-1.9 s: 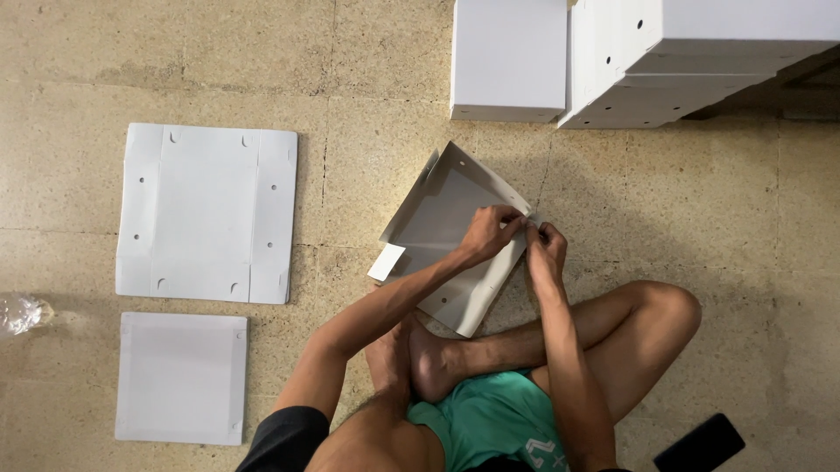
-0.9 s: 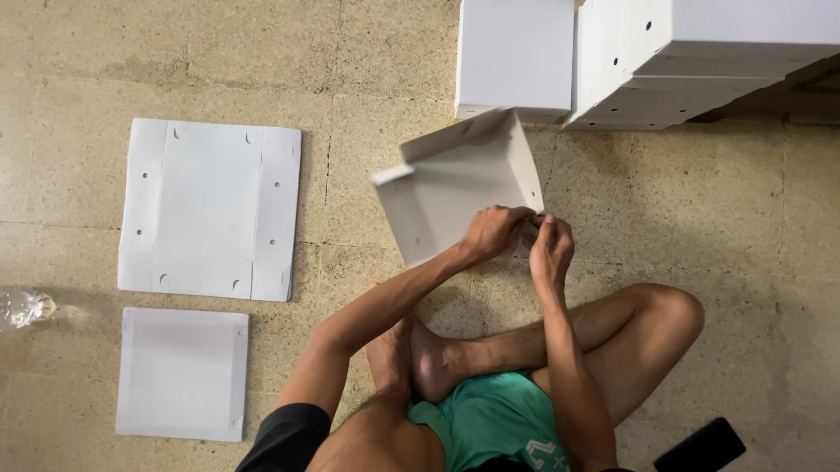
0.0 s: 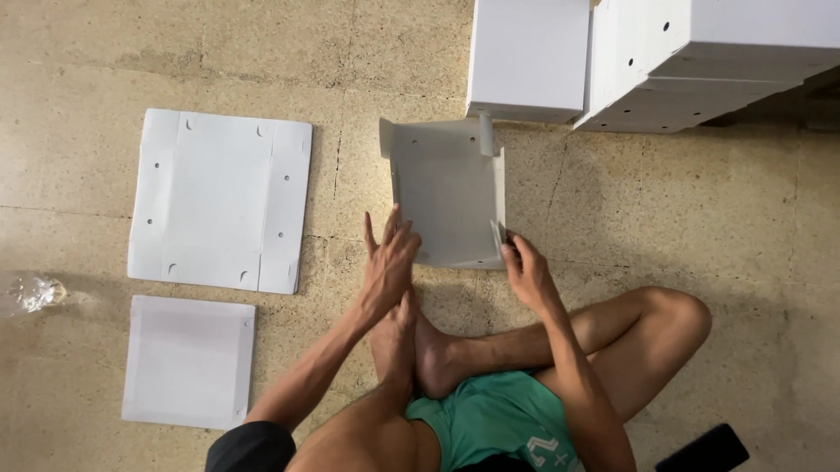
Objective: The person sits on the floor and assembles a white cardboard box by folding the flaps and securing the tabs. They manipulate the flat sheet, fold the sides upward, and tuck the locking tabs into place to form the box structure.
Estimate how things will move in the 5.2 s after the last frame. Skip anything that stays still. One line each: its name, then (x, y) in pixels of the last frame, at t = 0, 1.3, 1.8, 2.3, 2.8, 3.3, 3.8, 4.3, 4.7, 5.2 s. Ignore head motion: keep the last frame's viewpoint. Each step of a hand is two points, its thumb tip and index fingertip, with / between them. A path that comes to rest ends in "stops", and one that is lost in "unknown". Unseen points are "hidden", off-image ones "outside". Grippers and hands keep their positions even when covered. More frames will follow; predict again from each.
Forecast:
left hand: (408, 255)/(417, 247) (492, 262)/(488, 250) (485, 260)/(488, 248) (481, 262)/(490, 248) (482, 269)/(492, 253) (480, 265)/(481, 235) (406, 153)/(400, 136) (393, 160)/(392, 147) (385, 163)/(388, 156) (386, 160)/(389, 142)
right hand: (502, 247)/(503, 234) (503, 246)/(498, 259) (500, 243)/(495, 254) (498, 251)/(495, 261) (503, 250)/(496, 268) (487, 250)/(490, 258) stops

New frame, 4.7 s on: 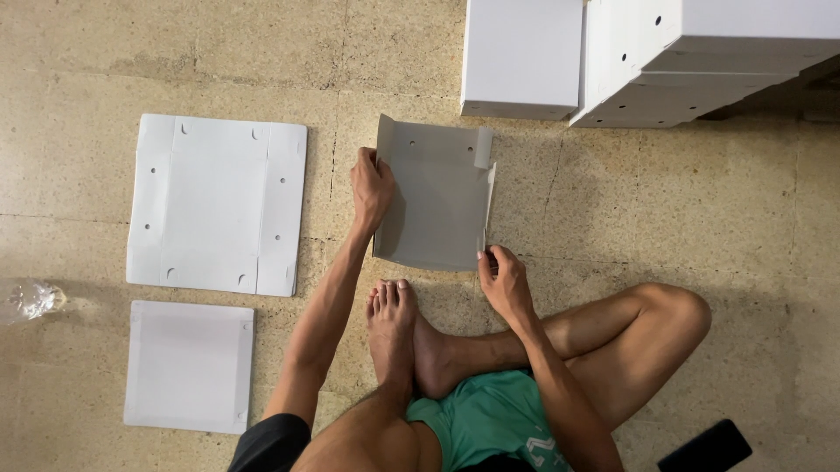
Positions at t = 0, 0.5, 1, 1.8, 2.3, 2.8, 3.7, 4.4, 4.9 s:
white cardboard box with grey interior: (433, 197) (434, 196) (433, 198) (436, 201) (429, 213) (425, 222) (423, 226) (417, 223) (410, 221)
left hand: (378, 165)/(381, 158) (379, 162)/(382, 144) (395, 156)/(389, 103) (414, 135)/(402, 126) (378, 161)/(388, 153) (373, 163)/(387, 166) (373, 162)/(390, 166) (376, 179)/(386, 162) (463, 189)/(465, 184)
right hand: (484, 254)/(486, 256) (483, 254)/(485, 256) (484, 255)/(486, 257) (485, 251)/(485, 252) (482, 253)/(486, 248) (464, 210)/(491, 191) (477, 188)/(475, 169) (470, 196)/(466, 171) (466, 176)/(461, 172)

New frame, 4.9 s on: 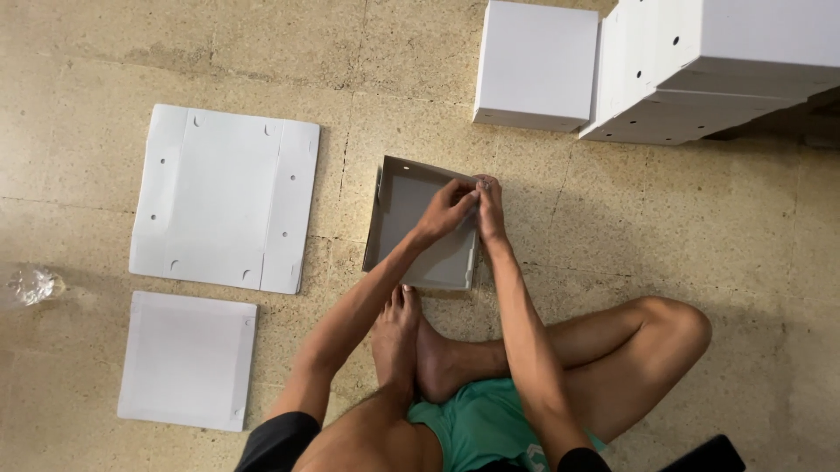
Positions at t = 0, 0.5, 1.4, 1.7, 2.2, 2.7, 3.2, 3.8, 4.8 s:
left hand: (479, 194)/(480, 189) (489, 199)/(483, 189) (491, 200)/(489, 189) (486, 204)/(484, 188) (482, 201)/(485, 200) (482, 201)/(485, 197) (481, 199)/(485, 192) (486, 206)/(487, 195) (498, 230)/(500, 202)
right hand: (480, 181)/(475, 177) (496, 182)/(483, 170) (492, 200)/(492, 177) (490, 201)/(488, 179) (497, 204)/(493, 213) (497, 208)/(493, 216) (495, 205)/(493, 215) (497, 208)/(498, 215) (493, 194)/(503, 189)

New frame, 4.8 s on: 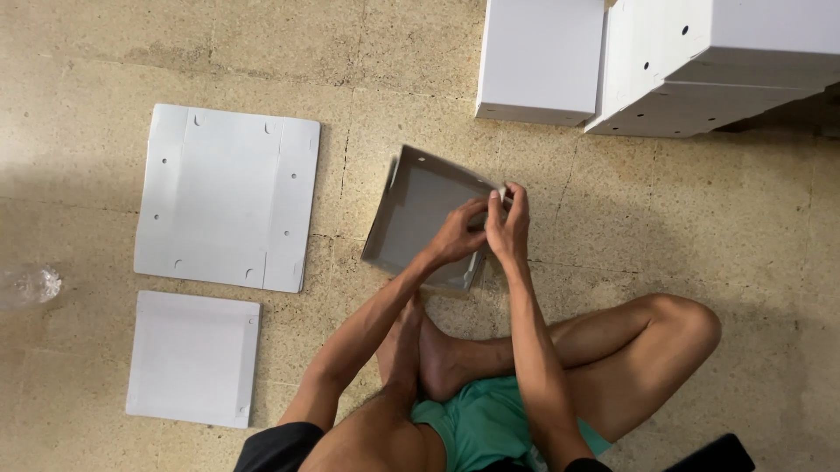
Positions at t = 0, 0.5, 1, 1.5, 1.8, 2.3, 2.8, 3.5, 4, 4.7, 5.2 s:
white cardboard box with grey interior: (432, 218) (464, 188) (444, 196) (440, 199) (427, 218) (431, 222) (429, 228) (429, 227) (430, 224) (421, 221) (432, 218)
left hand: (500, 228)/(502, 200) (452, 256)/(466, 255) (434, 260)/(434, 238) (491, 276)/(484, 262) (484, 286)/(480, 276) (480, 291)/(475, 283) (472, 289)/(470, 275) (468, 287)/(473, 274) (474, 284)/(479, 268) (443, 277)/(438, 251) (383, 253)/(377, 255)
right hand: (495, 192)/(505, 187) (483, 253)/(500, 233) (523, 250)/(539, 226) (487, 249)/(493, 230) (484, 263)/(486, 252) (484, 265)/(483, 264) (489, 275)/(486, 286) (490, 270)/(484, 283) (490, 272)/(483, 279) (471, 261)/(473, 272) (477, 259)/(488, 268)

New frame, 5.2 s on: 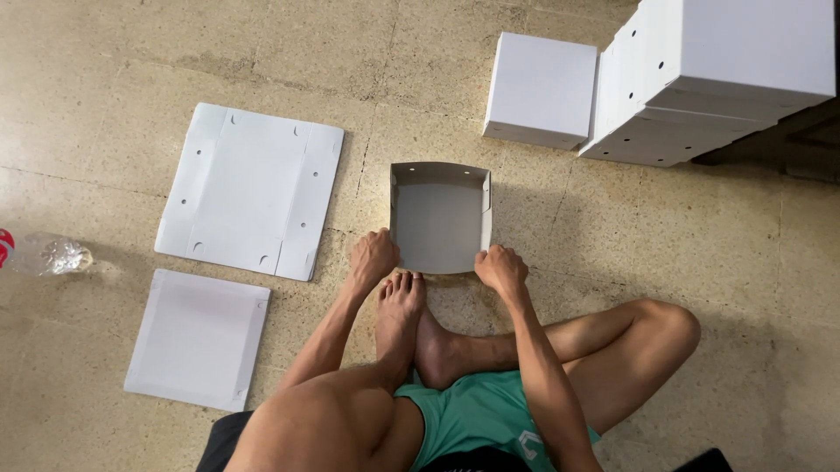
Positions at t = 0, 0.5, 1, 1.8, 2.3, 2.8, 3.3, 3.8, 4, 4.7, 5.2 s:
white cardboard box with grey interior: (441, 218) (439, 219) (465, 215) (473, 208) (472, 208) (472, 209) (472, 209) (477, 202) (476, 200) (472, 213) (480, 213)
left hand: (393, 248)/(387, 251) (389, 251)/(384, 254) (435, 237)/(398, 216) (448, 261)/(426, 220) (442, 254)/(431, 224) (442, 254)/(432, 225) (442, 254)/(432, 226) (443, 251)/(414, 221) (429, 240)/(390, 218) (422, 246)/(417, 218) (437, 255)/(431, 227)
right hand: (481, 256)/(490, 267) (483, 257)/(492, 265) (463, 276)/(468, 298) (513, 257)/(525, 230) (515, 257)/(518, 237) (515, 257)/(517, 239) (513, 256)/(518, 241) (516, 260)/(529, 238) (501, 266)/(521, 245) (493, 272)/(530, 242) (511, 259)/(524, 237)

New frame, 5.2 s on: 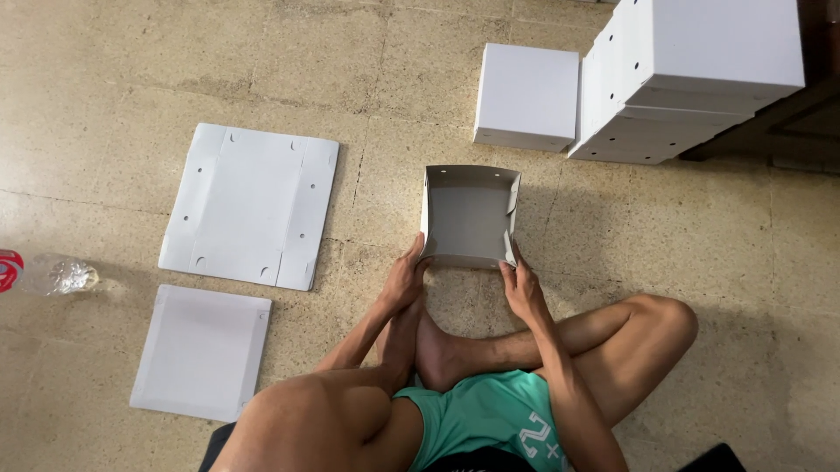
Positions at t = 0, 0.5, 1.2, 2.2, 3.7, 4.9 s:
white cardboard box with grey interior: (470, 216) (468, 202) (439, 190) (467, 212) (454, 211) (436, 194)
left hand: (430, 260)/(423, 233) (423, 248)/(385, 224) (408, 245)/(383, 224) (426, 255)/(416, 232) (414, 251)/(403, 225) (408, 242)/(375, 222)
right hand: (500, 259)/(514, 238) (495, 261)/(515, 240) (489, 271)/(511, 250) (490, 258)/(509, 236) (480, 269)/(517, 240) (459, 283)/(461, 288)

